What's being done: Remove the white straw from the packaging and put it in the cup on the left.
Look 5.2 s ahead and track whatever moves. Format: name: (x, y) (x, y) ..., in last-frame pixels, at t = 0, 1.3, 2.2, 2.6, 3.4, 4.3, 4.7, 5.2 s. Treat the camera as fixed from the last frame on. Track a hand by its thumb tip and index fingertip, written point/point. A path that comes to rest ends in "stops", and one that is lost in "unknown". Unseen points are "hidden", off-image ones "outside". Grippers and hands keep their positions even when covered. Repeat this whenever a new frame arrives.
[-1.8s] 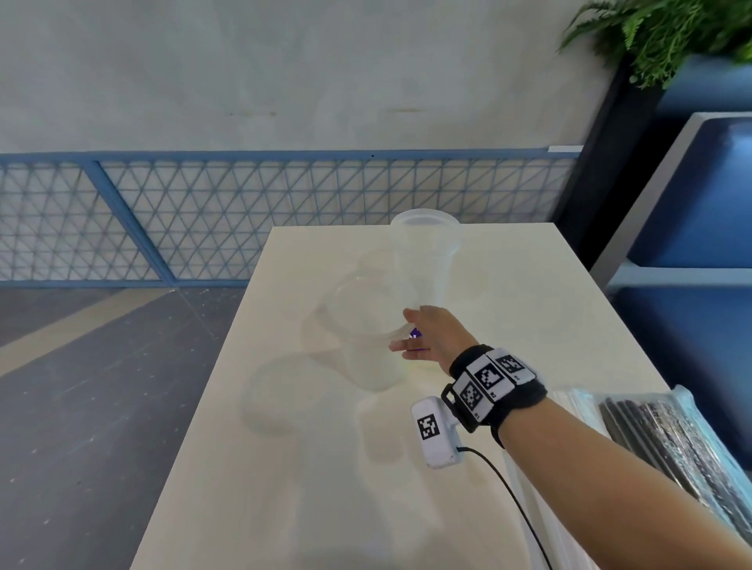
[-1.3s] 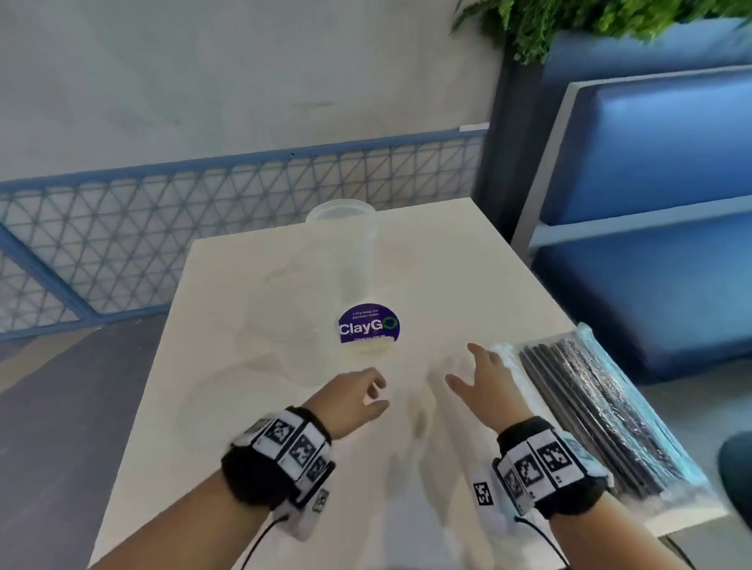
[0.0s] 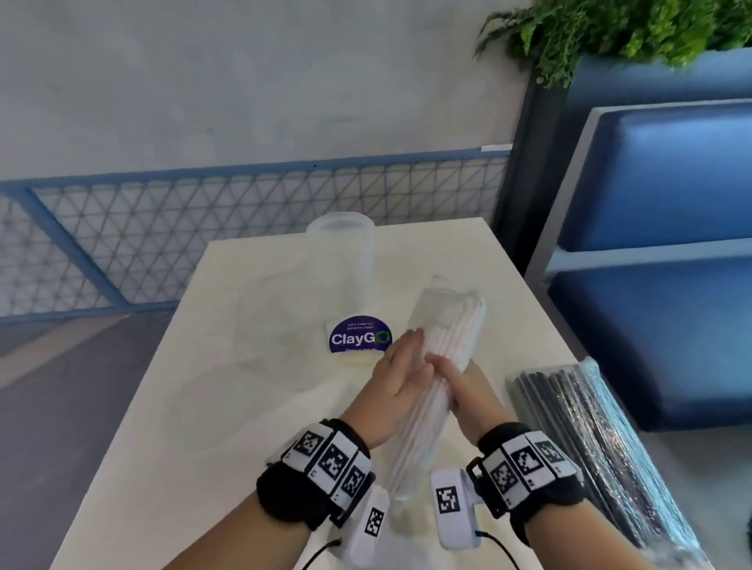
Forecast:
clear plastic bag for white straws: (430, 382) (282, 408) (279, 408) (274, 400) (246, 382) (248, 391) (252, 388) (266, 387)
left hand: (434, 361)/(418, 327) (247, 404)/(234, 367) (247, 407)/(235, 366) (236, 418)/(230, 372) (196, 414)/(174, 364) (199, 432)/(183, 371) (204, 426)/(195, 384) (212, 413)/(203, 388)
right hand: (419, 355)/(413, 351) (280, 369)/(279, 377) (238, 335)/(235, 341) (237, 261)/(245, 255) (166, 343)/(178, 348) (163, 410)/(177, 351) (177, 368)/(180, 351) (171, 342)/(175, 313)

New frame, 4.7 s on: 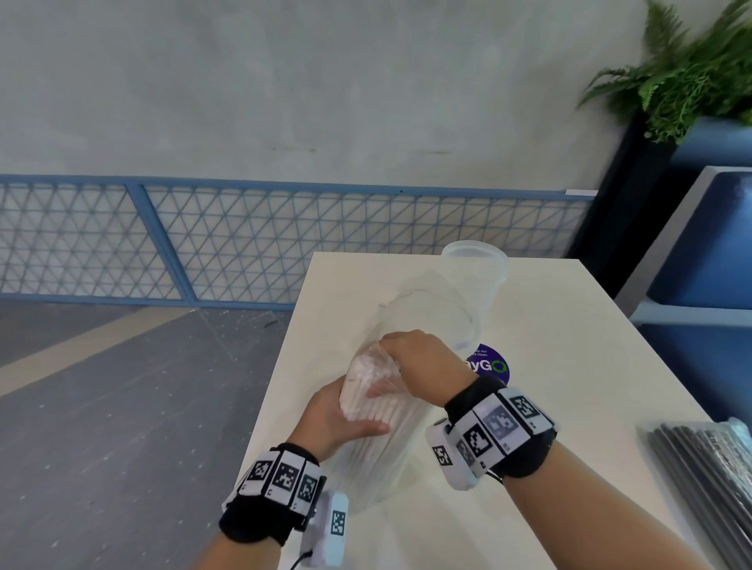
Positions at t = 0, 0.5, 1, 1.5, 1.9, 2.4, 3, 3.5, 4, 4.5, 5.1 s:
clear plastic bag for white straws: (385, 400) (393, 398) (387, 395) (386, 393) (382, 389) (383, 388) (383, 386) (375, 385) (364, 384) (365, 357) (371, 354)
bunch of white wrapped straws: hidden (398, 378) (398, 360) (397, 358) (399, 332) (409, 326) (425, 296) (446, 270) (484, 270) (480, 260) (474, 286)
left hand: (389, 430)/(379, 389) (390, 419)/(381, 393) (388, 404)/(380, 383) (393, 381)/(383, 352) (386, 376)/(378, 356) (389, 377)/(383, 356) (392, 373)/(380, 356) (378, 371)/(373, 362) (351, 357)/(346, 359) (351, 343)/(346, 335) (356, 346)/(356, 341)
right hand: (376, 371)/(371, 355) (389, 347)/(386, 320) (396, 342)/(405, 325) (381, 334)/(392, 318) (393, 301)/(406, 275) (390, 310)/(394, 300) (397, 298)/(405, 292) (400, 290)/(405, 285) (454, 260)/(458, 257) (446, 274)/(463, 267) (418, 279)/(430, 259)

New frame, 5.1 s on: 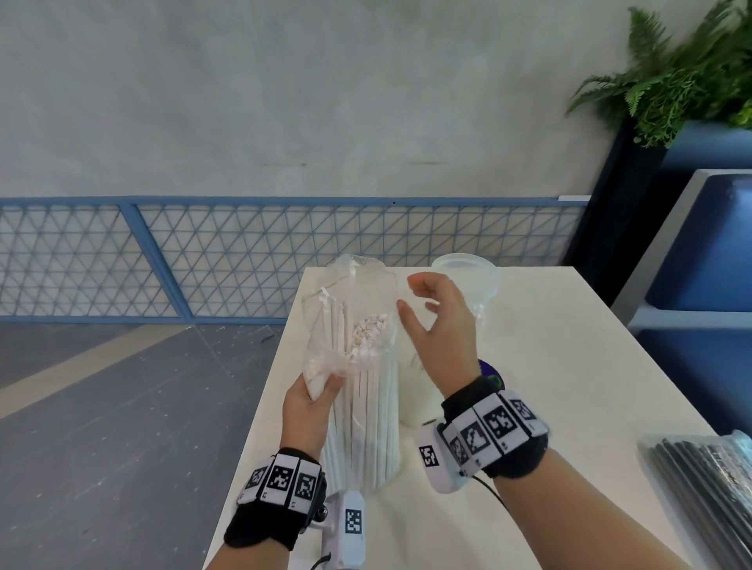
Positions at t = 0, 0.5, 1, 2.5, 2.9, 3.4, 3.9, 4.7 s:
clear plastic bag for white straws: (356, 378) (349, 380) (349, 388) (355, 402) (358, 398) (358, 392) stops
bunch of white wrapped straws: (453, 309) (442, 343) stops
bunch of white wrapped straws: hidden hidden hidden (369, 396) (374, 391) (380, 369) (403, 351) (405, 330)
left hand: (340, 370)/(340, 365) (376, 401)/(341, 348) (363, 394)/(342, 356) (378, 411)/(350, 359) (374, 403)/(350, 354) stops
right hand: (400, 300)/(411, 279) (378, 347)/(377, 320) (363, 371)/(378, 359) (358, 383)/(372, 351) (371, 343)/(380, 334) (367, 346)/(383, 315) (403, 295)/(407, 292) (377, 351)/(387, 333)

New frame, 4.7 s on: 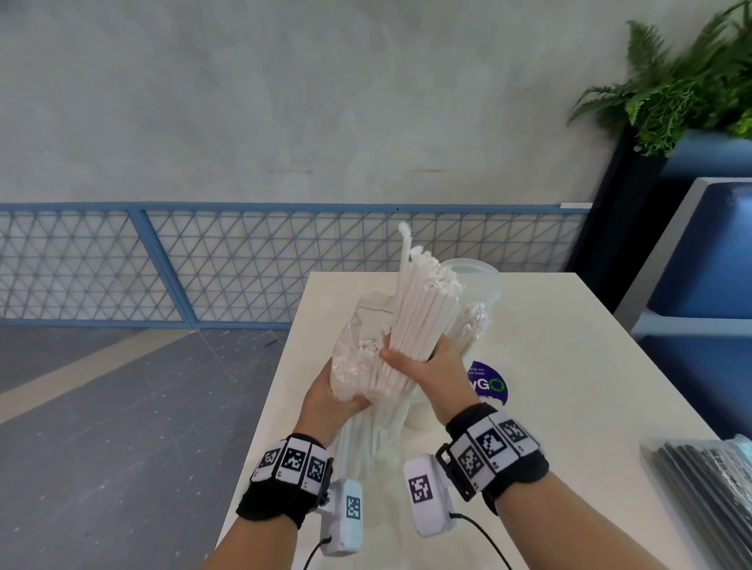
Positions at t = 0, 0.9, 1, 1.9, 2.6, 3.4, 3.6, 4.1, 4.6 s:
clear plastic bag for white straws: (367, 388) (359, 383) (357, 384) (358, 378) (358, 384) (343, 397) (348, 403) (352, 392) (365, 383)
bunch of white wrapped straws: (411, 329) (472, 275) (486, 269) (446, 334) (426, 329) stops
bunch of white wrapped straws: hidden hidden hidden hidden hidden (354, 399) (361, 404) (379, 380) (403, 353)
left hand: (378, 398)/(359, 354) (364, 383)/(347, 355) (358, 378)/(337, 352) (360, 379)/(340, 350) (370, 388)/(348, 356) (362, 409)/(340, 366) (357, 410)/(344, 369) (364, 395)/(347, 364) (377, 380)/(365, 351)
right hand: (383, 351)/(393, 334) (447, 269)/(449, 272) (459, 263)/(458, 268) (437, 324)/(443, 303) (375, 354)/(375, 327) (346, 385)/(342, 341) (343, 391)/(354, 382) (366, 341)/(373, 325) (378, 338)/(387, 320)

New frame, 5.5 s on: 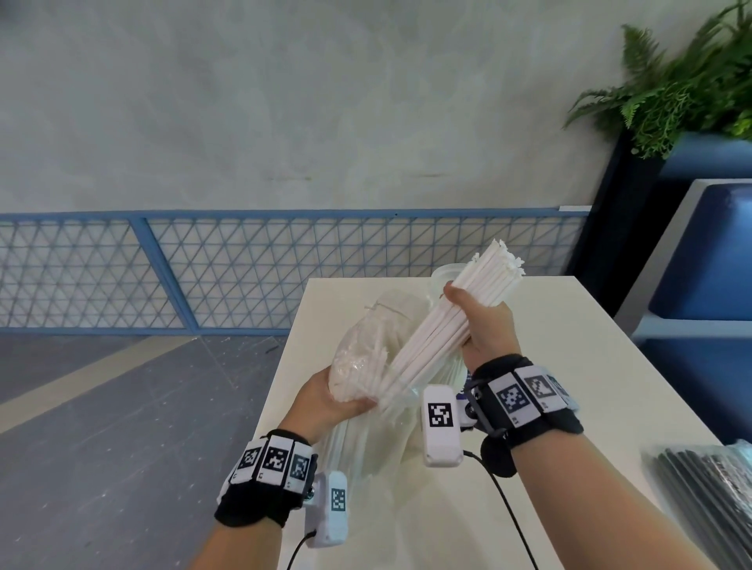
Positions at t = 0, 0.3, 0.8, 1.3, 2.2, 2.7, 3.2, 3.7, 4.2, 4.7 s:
clear plastic bag for white straws: (367, 394) (363, 390) (340, 395) (347, 391) (340, 390) (341, 386) (337, 390) (346, 389) (348, 398) (347, 412)
bunch of white wrapped straws: (449, 324) (455, 319) (503, 283) (440, 327) (414, 326) (422, 336) stops
left hand: (375, 401)/(364, 375) (370, 401)/(358, 375) (346, 395)/(332, 381) (351, 395)/(339, 373) (340, 391)/(329, 368) (342, 392)/(326, 366) (338, 394)/(320, 372) (350, 396)/(336, 372) (353, 403)/(338, 381) (357, 428)/(353, 391)
right hand: (445, 288)/(450, 284) (444, 294)/(451, 289) (483, 260)/(498, 259) (422, 320)/(439, 318) (408, 348)/(432, 314) (407, 325)/(442, 279) (393, 350)/(411, 313) (422, 293)/(462, 267) (376, 373)/(367, 360) (342, 413)/(335, 364)

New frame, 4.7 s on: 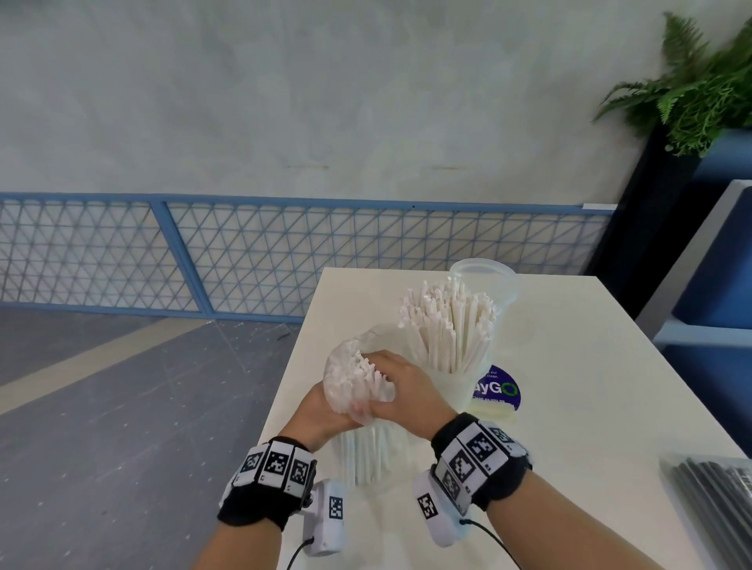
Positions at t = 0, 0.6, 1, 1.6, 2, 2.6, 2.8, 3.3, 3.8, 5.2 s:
clear plastic bag for white straws: (362, 402) (362, 410) (374, 407) (381, 397) (381, 396) (341, 384) (340, 371) (332, 359) (329, 372) (379, 474)
bunch of white wrapped straws: (367, 411) (372, 413) (398, 366) (420, 331) (449, 309) (485, 266) (445, 300) (424, 318) stops
left hand: (371, 418)/(368, 382) (388, 428)/(389, 402) (395, 437)/(388, 417) (405, 421)/(394, 394) (389, 422)/(384, 412) (338, 384)/(343, 386) (340, 370)/(346, 374) (333, 362)/(344, 372) (298, 370)/(339, 378) (312, 436)/(327, 412)
right hand: (358, 403)/(352, 354) (358, 392)/(354, 371) (387, 334)/(406, 316) (394, 324)/(405, 314) (424, 303)/(430, 297) (447, 267)/(469, 258) (422, 310)/(442, 290) (409, 335)/(434, 316) (469, 374)/(475, 397) (431, 458)/(444, 405)

